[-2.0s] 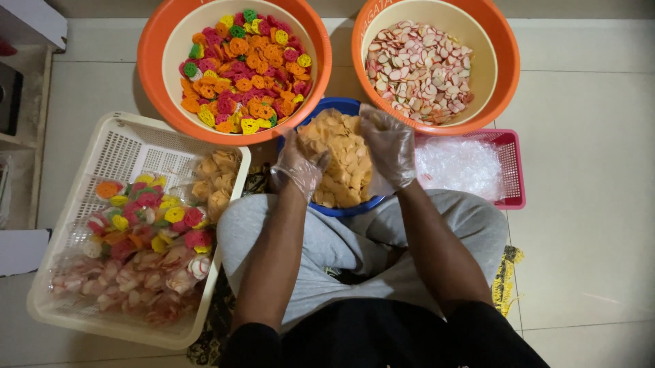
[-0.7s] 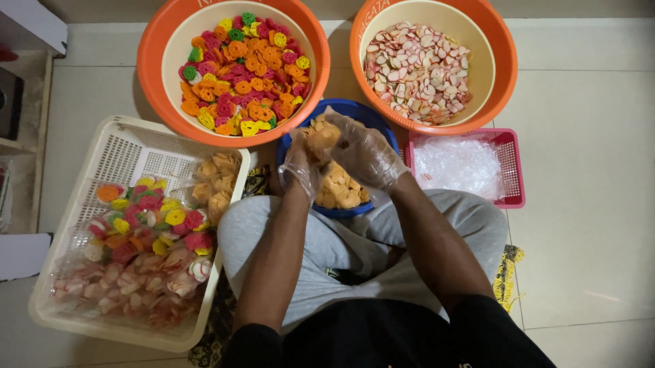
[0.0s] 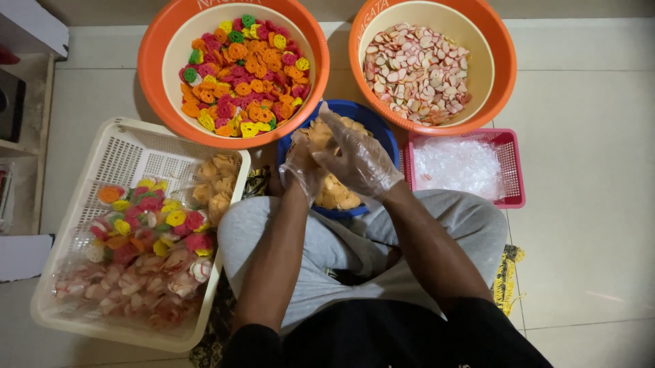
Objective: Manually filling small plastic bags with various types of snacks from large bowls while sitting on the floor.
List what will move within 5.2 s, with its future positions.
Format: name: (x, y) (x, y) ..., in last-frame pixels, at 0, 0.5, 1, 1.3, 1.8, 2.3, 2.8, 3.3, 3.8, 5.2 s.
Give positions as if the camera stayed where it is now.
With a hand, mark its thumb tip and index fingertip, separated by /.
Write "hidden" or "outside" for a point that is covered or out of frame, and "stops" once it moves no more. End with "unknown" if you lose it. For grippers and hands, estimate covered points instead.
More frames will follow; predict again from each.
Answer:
clear plastic bag of tan crackers: (321, 138) (325, 145) (340, 165) (339, 164) (337, 170) (323, 145) (240, 134) (151, 159) (183, 175) (201, 165)
left hand: (297, 141)/(310, 143) (318, 133)/(321, 132) (345, 150)/(345, 152) (335, 150)/(336, 147) (339, 152)/(335, 148) (318, 151)/(310, 143) (235, 148)/(225, 136) (134, 165)/(131, 166) (165, 146)/(170, 154) (299, 109)/(297, 104)
right hand: (320, 159)/(321, 112) (340, 156)/(331, 115) (357, 159)/(352, 119) (357, 159)/(353, 124) (340, 165)/(341, 153) (325, 146)/(326, 143) (231, 140)/(232, 135) (142, 148)/(148, 153) (176, 146)/(178, 155) (408, 150)/(410, 140)

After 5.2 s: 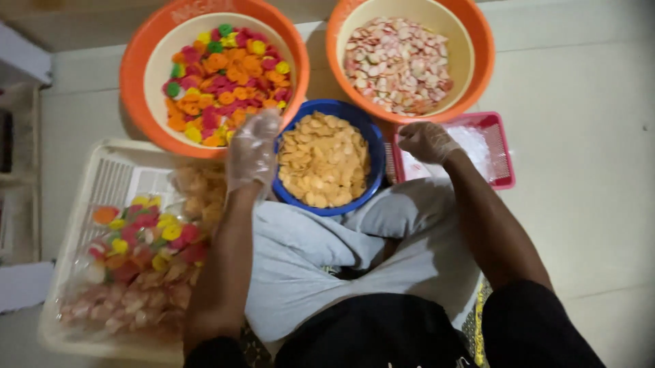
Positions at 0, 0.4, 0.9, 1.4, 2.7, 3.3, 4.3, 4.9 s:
clear plastic bag for tan crackers: hidden hidden (436, 150) (403, 137) (320, 133) (327, 142) (320, 134) (316, 130)
left hand: (279, 116)/(277, 111) (401, 159)/(399, 154) (374, 154)/(372, 150) (347, 152)/(340, 133) (299, 137)/(308, 153) (309, 128)/(303, 132) (293, 130)/(293, 135) (289, 131)/(288, 137)
right hand: (395, 143)/(396, 134) (432, 174)/(441, 138) (449, 146)/(453, 147) (419, 138)/(422, 138) (349, 133)/(340, 139) (343, 140)/(344, 134) (320, 173)/(330, 158) (329, 163)/(341, 154)

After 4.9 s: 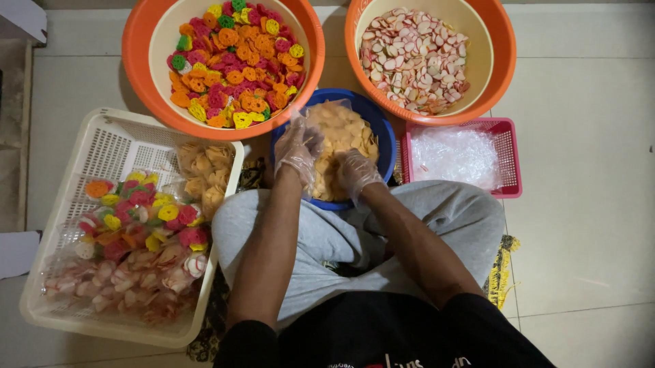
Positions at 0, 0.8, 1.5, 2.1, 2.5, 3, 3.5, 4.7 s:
clear plastic bag for tan crackers: (330, 121) (326, 120) (326, 122) (328, 122) (326, 128) (324, 120) (302, 104) (307, 124)
left hand: (301, 119)/(299, 124) (298, 122)/(299, 125) (303, 124)/(305, 125) (318, 124)/(318, 129) (312, 121)/(316, 125) (303, 115)/(311, 118) (277, 88)/(295, 88) (288, 104)/(291, 104)
right hand: (337, 155)/(350, 147) (352, 145)/(355, 138) (343, 120)/(347, 105) (344, 118)/(349, 108) (331, 121)/(327, 108) (368, 89)/(368, 87) (307, 180)/(311, 152) (335, 147)/(333, 145)

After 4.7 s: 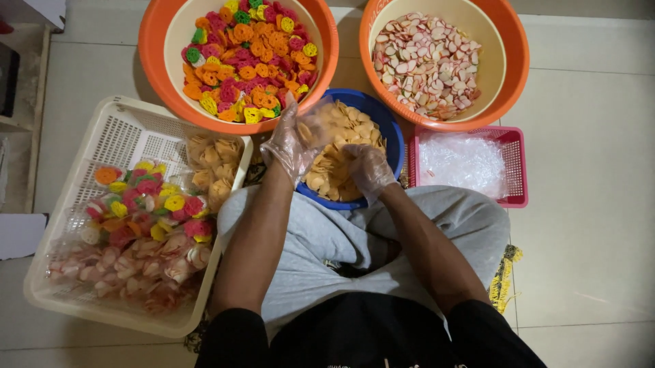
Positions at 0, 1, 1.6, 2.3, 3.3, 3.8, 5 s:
clear plastic bag for tan crackers: (317, 123) (325, 121) (329, 127) (325, 126) (317, 127) (319, 122) (337, 115)
handful of tan crackers: (350, 155) (366, 112) hidden hidden hidden hidden hidden
handful of tan crackers: hidden hidden hidden hidden hidden (358, 156) (382, 100)
left hand: (300, 102)/(303, 102) (301, 103)/(305, 116) (307, 101)/(327, 118) (302, 105)/(319, 118) (288, 113)/(300, 120) (291, 108)/(303, 117) (297, 96)/(324, 109)
right hand: (343, 148)/(341, 145) (355, 118)/(358, 108) (336, 135)/(336, 144) (372, 123)/(370, 128) (347, 163)/(349, 164) (357, 145)/(361, 145) (378, 98)/(379, 87)

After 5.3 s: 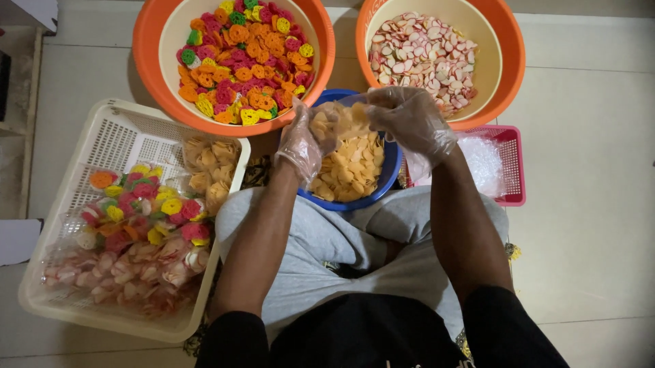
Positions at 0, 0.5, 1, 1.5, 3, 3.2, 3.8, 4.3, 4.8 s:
clear plastic bag for tan crackers: (336, 120) (335, 122) (334, 124) (334, 119) (322, 118) (323, 118) (323, 117) (324, 117) (325, 123)
handful of tan crackers: hidden hidden hidden hidden hidden hidden (348, 144) (380, 111) (363, 104)
left hand: (302, 105)/(317, 114) (324, 103)/(332, 112) (323, 114)/(321, 118) (309, 108)/(314, 118) (279, 92)/(309, 108) (280, 94)/(314, 103) (284, 100)/(313, 101) (286, 99)/(314, 105) (295, 100)/(322, 110)
right hand: (367, 109)/(368, 97) (361, 122)/(357, 106) (354, 113)/(346, 94) (409, 75)/(403, 73) (337, 160)/(340, 158) (339, 160)/(332, 150) (347, 150)/(344, 136) (383, 113)/(386, 93) (359, 112)/(350, 89)

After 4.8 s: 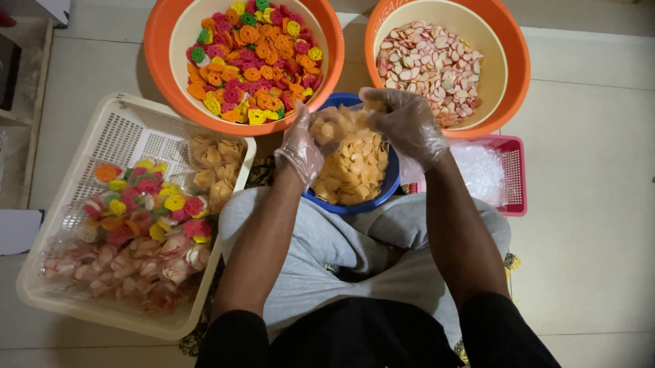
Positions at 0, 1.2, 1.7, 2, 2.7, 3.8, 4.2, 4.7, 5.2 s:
clear plastic bag for tan crackers: (334, 125) (339, 124) (337, 129) (337, 125) (348, 111) (345, 111) (343, 118) (348, 119) (347, 126)
handful of tan crackers: hidden hidden hidden hidden hidden (362, 151) (382, 129) (394, 98) (361, 125)
left hand: (304, 101)/(331, 112) (321, 105)/(339, 117) (305, 103)/(319, 118) (308, 102)/(323, 114) (327, 114)/(328, 102) (337, 115)/(330, 95) (312, 96)/(325, 97) (314, 103)/(326, 102) (326, 102)/(339, 108)
right hand: (368, 115)/(360, 93) (386, 81)/(377, 63) (356, 144)/(360, 141) (334, 190)/(343, 164) (336, 179)/(344, 160) (356, 154)/(365, 150) (378, 133)/(377, 137) (397, 102)/(398, 113) (371, 115)/(370, 106)

